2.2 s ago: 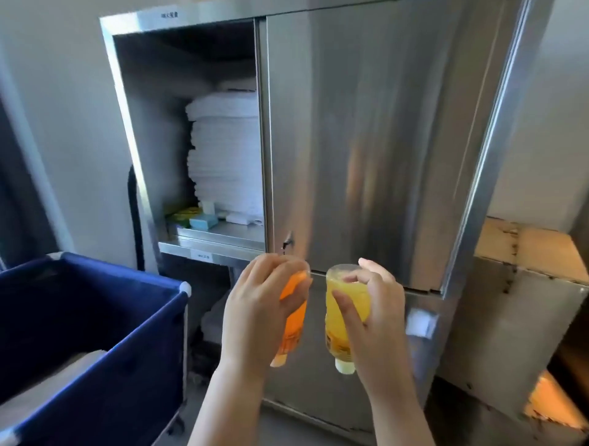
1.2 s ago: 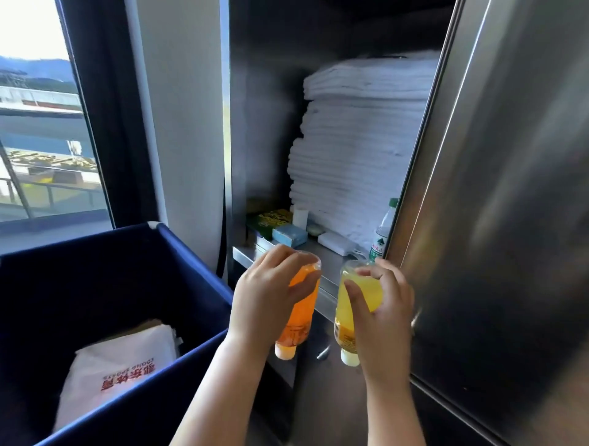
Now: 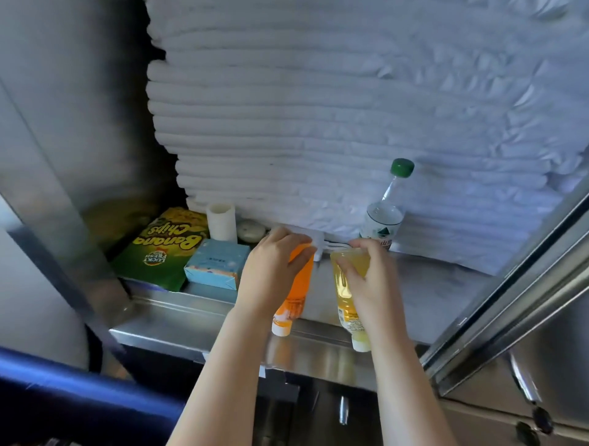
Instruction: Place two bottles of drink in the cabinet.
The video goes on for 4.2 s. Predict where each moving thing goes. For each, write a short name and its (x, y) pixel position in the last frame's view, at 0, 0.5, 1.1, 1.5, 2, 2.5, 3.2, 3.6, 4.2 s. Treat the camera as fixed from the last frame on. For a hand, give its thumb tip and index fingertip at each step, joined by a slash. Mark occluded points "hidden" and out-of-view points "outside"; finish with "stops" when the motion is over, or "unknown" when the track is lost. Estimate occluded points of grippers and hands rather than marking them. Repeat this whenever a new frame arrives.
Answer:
orange drink bottle: (294, 290) (297, 283) (296, 286) (296, 289) (285, 275) (277, 275) (277, 256) (275, 254) (272, 254)
yellow drink bottle: (351, 296) (339, 283) (337, 279) (339, 279) (358, 288) (358, 289) (354, 264) (343, 255) (344, 254)
left hand: (310, 245)/(308, 237) (317, 237)/(310, 237) (313, 246)/(310, 243) (308, 249)/(300, 249) (286, 308)/(288, 276) (278, 305)/(268, 272) (285, 243)/(268, 212) (285, 241)/(267, 212) (281, 294)/(253, 251)
right hand: (336, 255)/(348, 240) (329, 251)/(344, 238) (332, 258)/(343, 250) (351, 249)/(348, 246) (359, 324)/(370, 291) (357, 321)/(374, 283) (354, 258)/(376, 227) (341, 237)/(351, 234) (289, 277)/(293, 254)

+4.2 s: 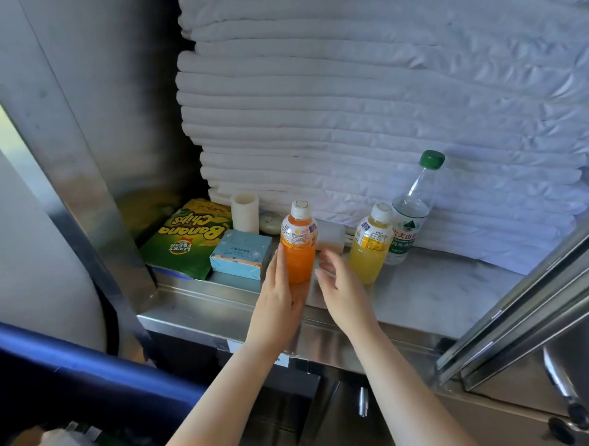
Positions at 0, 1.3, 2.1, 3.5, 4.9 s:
orange drink bottle: (298, 245) (305, 249) (307, 252) (301, 238) (285, 230)
left hand: (306, 284)/(280, 241) (299, 285)/(282, 251) (300, 291)/(284, 257) (295, 300)/(294, 269) (297, 302)/(287, 278)
right hand: (314, 268)/(318, 246) (300, 279)/(312, 251) (300, 283)/(307, 254) (293, 270)/(310, 252) (362, 277)/(374, 252)

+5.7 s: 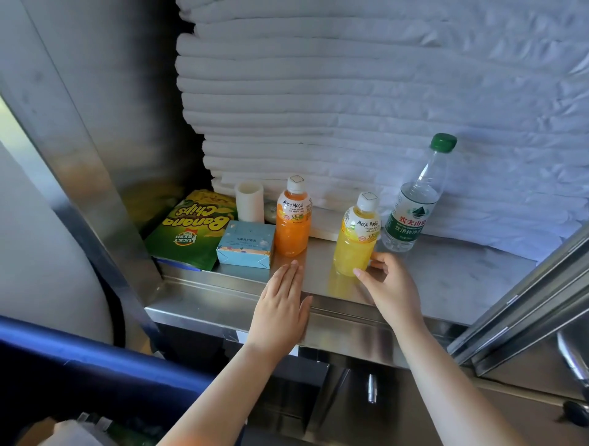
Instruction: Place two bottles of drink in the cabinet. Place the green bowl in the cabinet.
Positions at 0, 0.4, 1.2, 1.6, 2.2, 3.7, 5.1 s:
yellow drink bottle: (357, 237) (331, 228) (327, 224) (327, 224) hidden hidden hidden
left hand: (308, 295)/(295, 274) (309, 290)/(297, 268) (310, 292)/(297, 269) (340, 329)/(324, 294) unknown
right hand: (354, 269)/(365, 257) (327, 261)/(340, 251) (334, 281)/(348, 264) (358, 343)/(368, 300) unknown

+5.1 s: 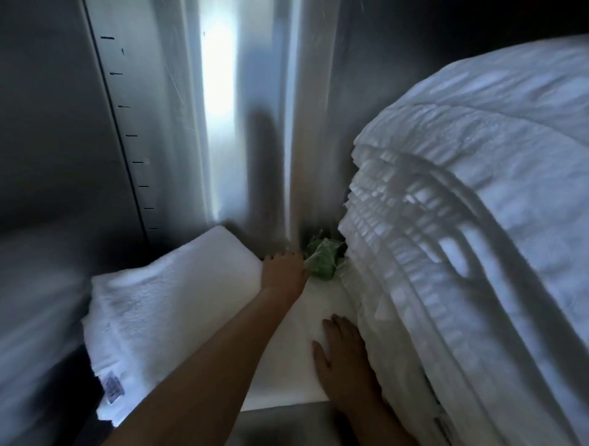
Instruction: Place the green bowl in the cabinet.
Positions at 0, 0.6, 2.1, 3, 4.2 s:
green lidded bowl in plastic wrap: (322, 259) (301, 268) (308, 290) (304, 304) hidden
left hand: (308, 264)/(297, 257) (272, 257)/(272, 259) (279, 271)/(280, 272) (279, 279)/(283, 282) unknown
right hand: (315, 335)/(325, 309) (312, 338)/(328, 311) (325, 280)/(334, 266) (332, 278)/(333, 283) unknown

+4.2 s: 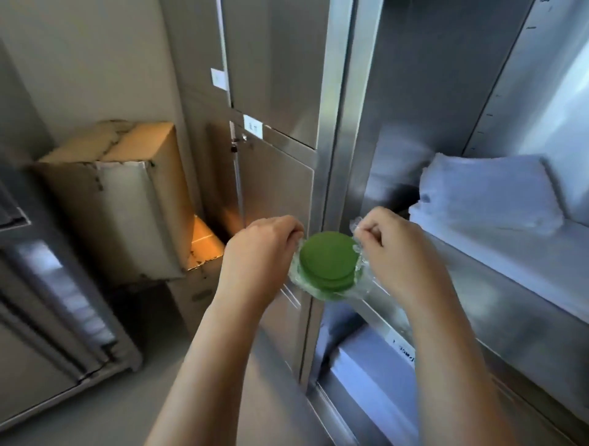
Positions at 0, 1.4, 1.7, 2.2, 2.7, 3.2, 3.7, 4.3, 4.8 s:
green lidded bowl in plastic wrap: (329, 265) outside outside outside outside outside outside outside outside
right hand: (361, 229)/(364, 237) outside outside outside outside outside outside outside outside

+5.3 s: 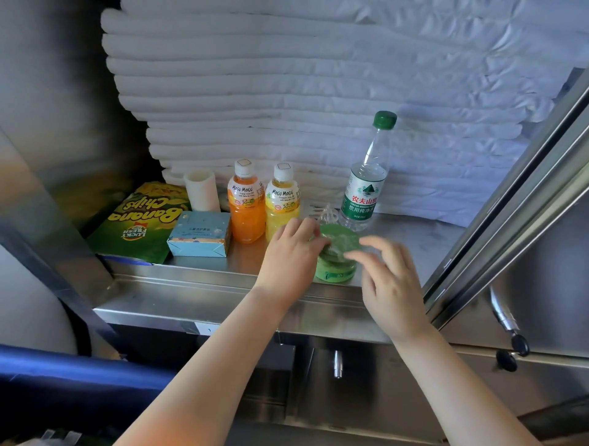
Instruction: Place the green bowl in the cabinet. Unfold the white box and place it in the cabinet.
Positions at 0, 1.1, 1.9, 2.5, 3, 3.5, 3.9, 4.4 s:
green lidded bowl in plastic wrap: (336, 254) (328, 226) (329, 231) (329, 231) hidden hidden hidden hidden
left hand: (307, 252)/(322, 244) (312, 250)/(311, 213) (319, 293)/(303, 260) outside unknown
right hand: (369, 256)/(352, 248) (337, 247)/(340, 219) (340, 298)/(353, 264) outside unknown

